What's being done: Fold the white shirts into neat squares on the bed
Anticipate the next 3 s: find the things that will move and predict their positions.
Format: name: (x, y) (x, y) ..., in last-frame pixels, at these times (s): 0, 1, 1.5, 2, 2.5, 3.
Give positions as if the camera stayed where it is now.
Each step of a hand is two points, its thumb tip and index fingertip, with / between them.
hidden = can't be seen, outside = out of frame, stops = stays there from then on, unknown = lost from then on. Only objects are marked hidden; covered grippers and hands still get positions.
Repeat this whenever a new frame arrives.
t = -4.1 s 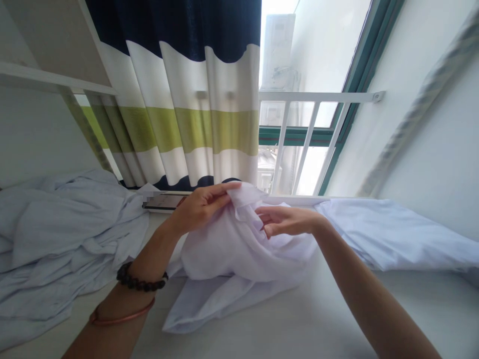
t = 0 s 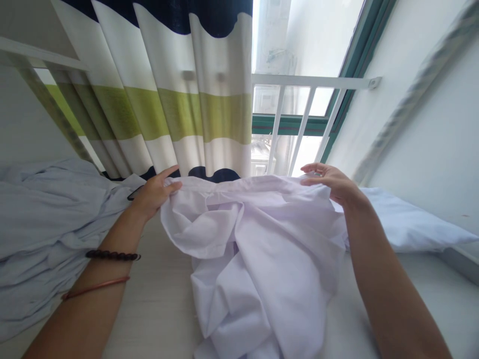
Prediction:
white shirt: (262, 264) (258, 266) (259, 253) (255, 260) (254, 256) (253, 255)
left hand: (186, 186)/(180, 167) (193, 181)/(192, 187) (215, 146)/(219, 154) (238, 203)/(225, 209) (245, 202)/(242, 199) (236, 219)/(244, 209)
right hand: (301, 182)/(301, 172) (283, 191)/(282, 187) (276, 158)/(280, 167) (277, 200)/(281, 197) (283, 187)/(284, 190) (286, 206)/(293, 208)

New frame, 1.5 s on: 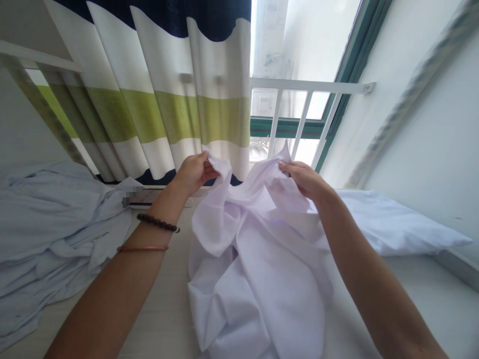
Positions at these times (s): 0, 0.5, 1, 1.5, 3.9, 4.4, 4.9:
white shirt: (258, 259) (254, 266) (254, 262) (252, 261) (257, 231) (254, 242) (263, 241)
left hand: (213, 150)/(217, 158) (237, 208)/(223, 213) (244, 207)/(240, 203) (235, 224)/(242, 214) (189, 176)/(189, 154) (218, 230)/(232, 198) (215, 212)/(225, 208)
right hand: (275, 162)/(278, 171) (276, 205)/(279, 201) (282, 192)/(283, 194) (285, 211)/(291, 212) (277, 247)/(273, 238) (275, 226)/(267, 230) (249, 231)/(251, 233)

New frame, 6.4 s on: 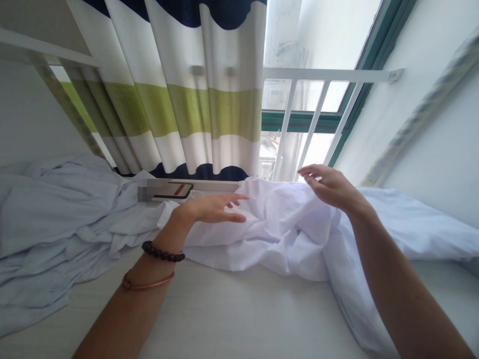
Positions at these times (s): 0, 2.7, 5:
white shirt: (277, 231) (264, 231) (238, 236)
left hand: (242, 220)/(245, 204) (250, 191)/(251, 189) (217, 213)/(224, 212)
right hand: (307, 179)/(297, 174) (292, 180)/(283, 183) (349, 169)/(339, 182)

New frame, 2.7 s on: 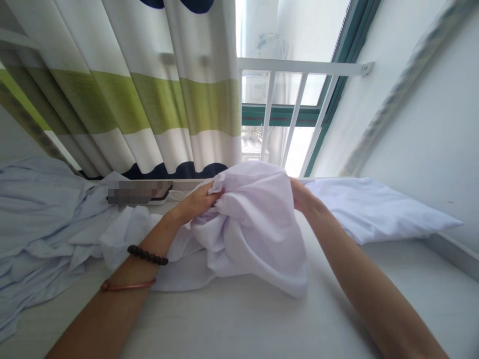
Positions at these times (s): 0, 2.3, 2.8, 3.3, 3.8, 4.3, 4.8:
white shirt: (243, 229) (217, 236) (221, 236) (234, 243) (237, 249) (242, 251) (242, 256)
left hand: (227, 188)/(231, 187) (196, 214)/(203, 213) (204, 215)/(209, 215) (225, 197)/(231, 181) (235, 199)/(235, 188) (229, 230)/(232, 213) unknown
right hand: (270, 175)/(263, 178) (324, 161)/(317, 175) (300, 172)/(287, 158) (324, 182)/(323, 175) (276, 224)/(263, 198) (289, 212)/(302, 216) (280, 202)/(280, 199)

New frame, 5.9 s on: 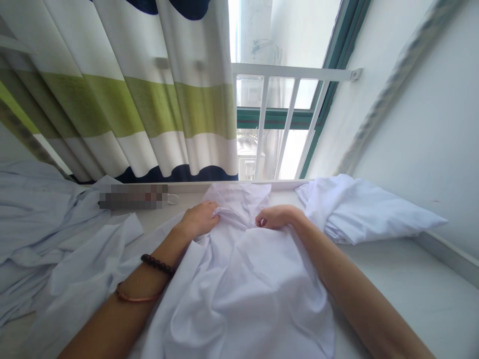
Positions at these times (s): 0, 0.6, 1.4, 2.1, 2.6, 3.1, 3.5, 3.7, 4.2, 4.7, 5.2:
left hand: (221, 216)/(220, 211) (200, 187)/(193, 168) (207, 216)/(211, 209) (200, 215)/(208, 216) (197, 217)/(196, 211) (198, 186)/(200, 183) (209, 212)/(214, 208) (212, 209)/(214, 210) (211, 203)/(213, 205) (208, 198)/(210, 198) (209, 190)/(210, 189)
right hand: (261, 234)/(260, 232) (258, 202)/(263, 211) (272, 215)/(266, 204) (268, 187)/(258, 181) (267, 200)/(270, 206) (290, 172)/(286, 169) (273, 199)/(268, 194) (262, 201)/(253, 201) (261, 210)/(257, 208) (276, 187)/(273, 183) (275, 196)/(278, 196)

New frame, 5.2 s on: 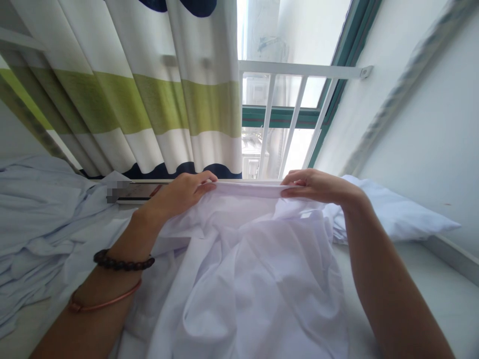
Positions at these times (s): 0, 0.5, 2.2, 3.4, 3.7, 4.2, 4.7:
left hand: (215, 187)/(215, 186) (183, 198)/(176, 203) unknown
right hand: (281, 195)/(283, 195) (309, 198)/(313, 203) (293, 235)/(285, 237) (254, 192)/(251, 175) (250, 197)/(245, 190) (253, 201)/(250, 192) (250, 215)/(254, 214)

